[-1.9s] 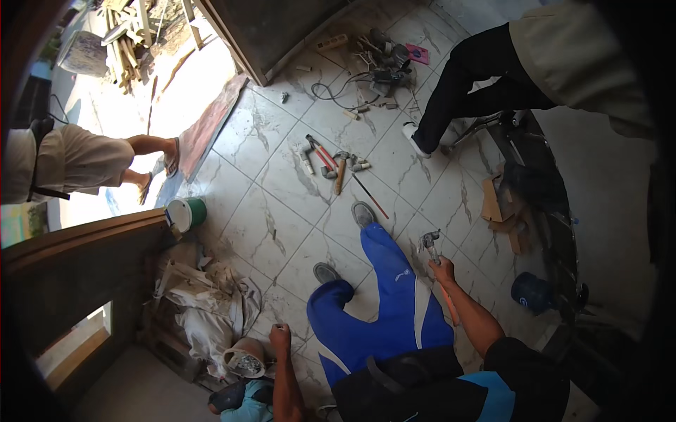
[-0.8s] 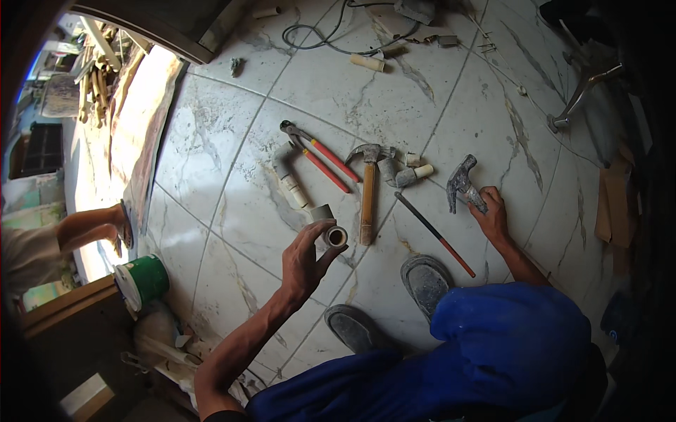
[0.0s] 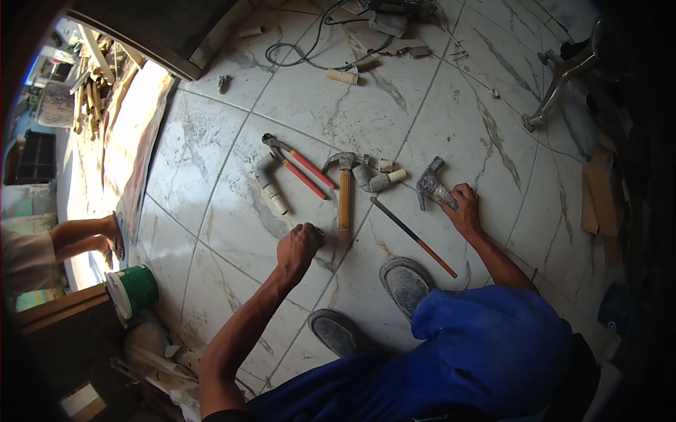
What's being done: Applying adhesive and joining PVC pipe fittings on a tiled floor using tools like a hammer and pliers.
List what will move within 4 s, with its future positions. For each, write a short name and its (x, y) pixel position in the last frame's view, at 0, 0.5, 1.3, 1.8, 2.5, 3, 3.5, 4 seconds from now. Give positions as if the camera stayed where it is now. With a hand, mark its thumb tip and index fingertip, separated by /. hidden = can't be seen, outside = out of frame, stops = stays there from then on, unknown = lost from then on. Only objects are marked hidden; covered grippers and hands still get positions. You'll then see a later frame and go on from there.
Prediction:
claw hammer with orange handle: (444, 196) (439, 199) (445, 182) (437, 196) (436, 202) (383, 275) (389, 255) (413, 220)
grey PVC elbow with short white pipe stub: (384, 180) (382, 180) (335, 293) (346, 301) (344, 259) stops
grey PVC elbow with long white pipe and coupling: (268, 184) (268, 184) (268, 184) (268, 184) (268, 184) (269, 197) (293, 277) (355, 276)
left hand: (324, 239)/(313, 229) (372, 172)/(349, 174) (339, 285)/(325, 273) (355, 294)/(343, 284) (338, 230)/(323, 221) (263, 185)/(251, 180) (286, 275)/(273, 264) (346, 280)/(332, 271)
right hand: (442, 202)/(450, 195) (438, 204)/(446, 198) (442, 191)/(446, 181) (429, 204)/(430, 188) (428, 210)/(429, 198) (387, 276)/(371, 272) (382, 254)/(378, 252) (411, 228)/(413, 214)

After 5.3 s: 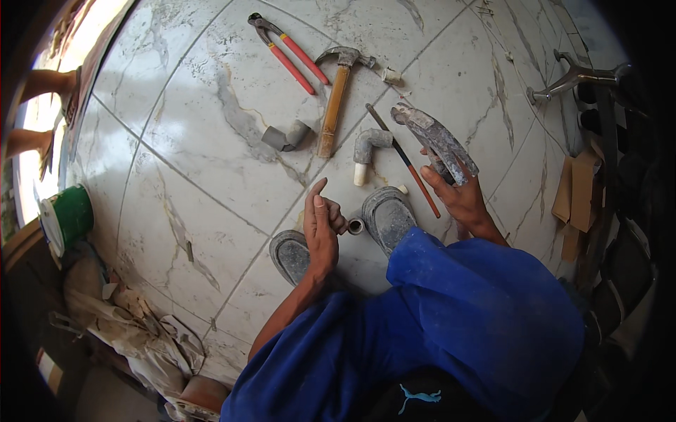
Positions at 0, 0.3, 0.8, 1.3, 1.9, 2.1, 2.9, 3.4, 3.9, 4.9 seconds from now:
claw hammer with orange handle: (440, 156) (418, 191) (426, 173) (418, 169) (405, 181) (408, 180) (418, 186) (416, 185) (420, 174) (442, 178)
grey PVC elbow with long white pipe and coupling: (355, 227) (355, 227) (358, 219) (358, 220) (361, 217) (361, 217) (363, 215) (369, 207) (363, 216) (359, 206)
metal nail: hidden (317, 219) (349, 229) (351, 238) (317, 207) (327, 207) (350, 205) (366, 205) (344, 209) (355, 191)
left hand: (316, 195)/(329, 186) (312, 204)/(313, 184) (362, 225)/(350, 200) (363, 229)/(350, 202) (325, 203)/(326, 195) (339, 196)/(346, 189) (355, 202)/(359, 199) (369, 204)/(367, 197) (353, 204)/(360, 204) (358, 193)/(365, 196)
right hand: (424, 168)/(424, 151) (412, 198)/(413, 183) (411, 187)/(417, 177) (400, 180)/(407, 174) (391, 192)/(398, 178) (394, 193)/(401, 179) (404, 199)/(412, 176) (400, 202)/(416, 170) (405, 188)/(413, 173) (416, 194)/(431, 179)

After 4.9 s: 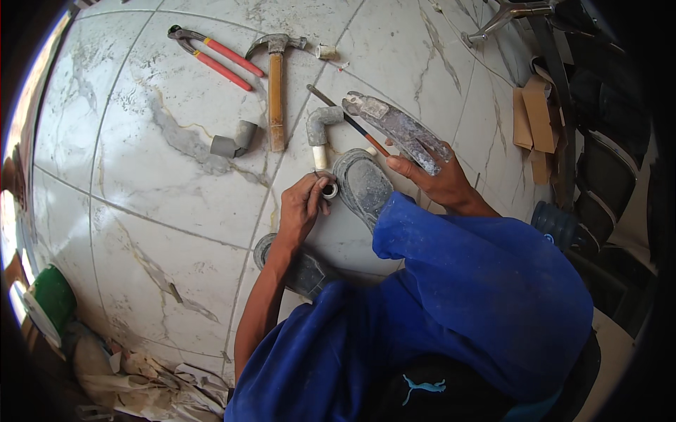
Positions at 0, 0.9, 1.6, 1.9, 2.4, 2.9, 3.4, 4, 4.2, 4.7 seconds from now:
claw hammer with orange handle: (407, 137) (365, 145) (353, 163) (355, 160) (382, 141) (403, 157) (392, 174) (414, 175) (397, 179) (409, 172)
grey PVC elbow with long white pipe and coupling: (328, 190) (329, 190) (333, 192) (336, 191) (339, 189) (341, 187) stops
metal nail: (320, 176) (320, 176) hidden hidden hidden (344, 179) (339, 182) (345, 185) (343, 188) (347, 182)
left hand: (324, 177)/(331, 179) (326, 179)/(332, 178) (325, 185)/(329, 180) (329, 183)/(331, 179) (332, 171)/(335, 173) (344, 173)/(342, 170) (341, 175)/(341, 172) (343, 178)/(341, 173) stops
right hand: (387, 159)/(395, 141) (371, 182)/(372, 153) (365, 185)/(364, 159) (368, 186)/(361, 154) (385, 176)/(383, 156) (403, 183)/(399, 161) (397, 197)/(390, 176) (411, 202)/(405, 178) (406, 205)/(399, 180) (408, 198)/(402, 182)

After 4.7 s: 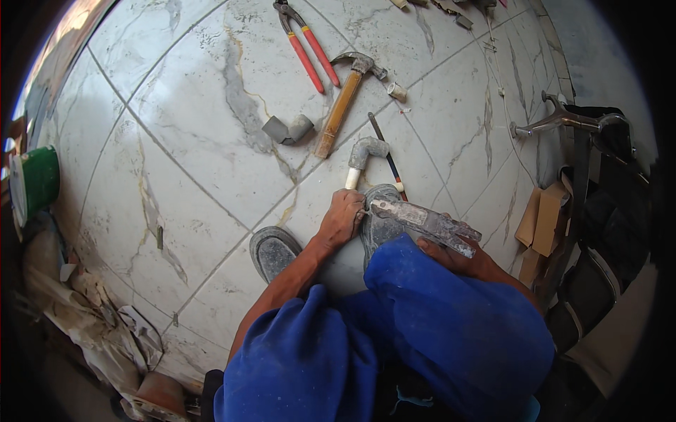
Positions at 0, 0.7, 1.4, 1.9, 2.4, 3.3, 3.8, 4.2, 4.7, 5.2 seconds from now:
claw hammer with orange handle: (425, 225) (377, 209) (404, 225) (447, 245) (422, 241) (451, 256) (418, 240) (438, 240) (443, 192) (443, 203)
left hand: (363, 209)/(363, 204) (364, 213)/(361, 196) (374, 212)/(369, 208) (374, 211)/(367, 211) (374, 212)/(368, 211) (374, 211)/(370, 210) (372, 210)/(366, 209) (372, 211)/(370, 209) (381, 231)/(360, 200) (367, 218)/(365, 216)
right hand: (415, 246)/(414, 230) (375, 225)/(372, 204) (390, 240)/(391, 214) (426, 253)/(426, 239) (423, 244)/(424, 233) (429, 250)/(436, 242) (424, 239)/(431, 235) (423, 241)/(427, 232) (431, 199)/(432, 197) (426, 213)/(428, 212)

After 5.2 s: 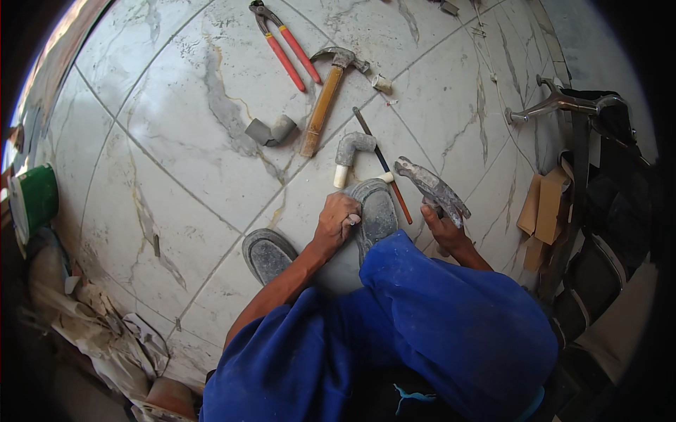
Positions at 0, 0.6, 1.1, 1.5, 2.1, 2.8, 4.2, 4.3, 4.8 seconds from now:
claw hammer with orange handle: (435, 194) (419, 242) (415, 236) (402, 230) (438, 167) (411, 157) (427, 170) stops
grey PVC elbow with long white pipe and coupling: (353, 218) (355, 213) (357, 214) (352, 211) (343, 207) (308, 224) (301, 292) stops
metal nail: (352, 219) (353, 217) (356, 217) (353, 215) (347, 213) (291, 208) (307, 275) (308, 274) (306, 263)
left hand: (356, 215)/(356, 212) (355, 211)/(356, 208) (360, 208)/(359, 205) (357, 204)/(356, 204) (355, 217)/(339, 187) (308, 247)/(292, 207) (270, 232)/(297, 263) (275, 230)/(294, 262) (271, 228)/(292, 258)
right hand: (418, 206)/(421, 205) (414, 237)/(416, 228) (411, 233)/(414, 222) (409, 231)/(411, 221) (423, 166)/(428, 168) (405, 161)/(421, 159) (325, 272)/(331, 262) (325, 272)/(331, 262) (325, 261)/(331, 255)

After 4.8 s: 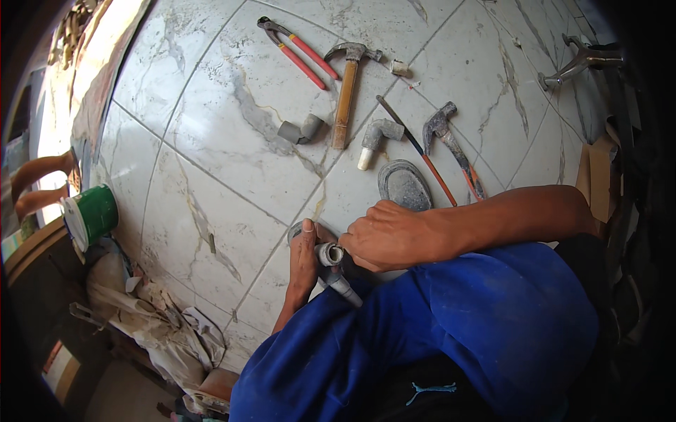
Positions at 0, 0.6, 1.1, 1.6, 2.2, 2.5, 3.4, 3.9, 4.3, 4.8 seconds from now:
claw hammer with orange handle: (453, 146) (453, 146) (453, 146) (453, 146) (449, 142) (450, 141) (411, 197) (428, 204) (432, 195) (432, 199)
grey PVC elbow with long white pipe and coupling: (336, 274) (337, 274) (334, 276) (340, 277) (333, 206) (348, 185) hidden hidden (379, 197) (375, 195)
metal nail: (339, 248) (332, 249) (326, 255) (318, 222) (310, 185) (317, 195) (354, 194) (373, 194) (371, 198) (366, 207)
left hand: (305, 217)/(331, 245) (304, 229)/(325, 245) (299, 234)/(320, 248) (319, 233)/(334, 254) (319, 202)/(324, 185) (341, 195)/(341, 182) (372, 174)/(374, 170) (367, 167)/(374, 181) (370, 165)/(374, 187) (358, 176)/(375, 188)
right hand: (358, 245)/(364, 239) (351, 256)/(353, 249) (347, 264)/(348, 253) (359, 255)/(363, 253) (446, 122)/(460, 104) (443, 142)/(454, 135) (410, 219)/(403, 196) (426, 212)/(419, 195) (428, 216)/(421, 185) (428, 212)/(424, 184)

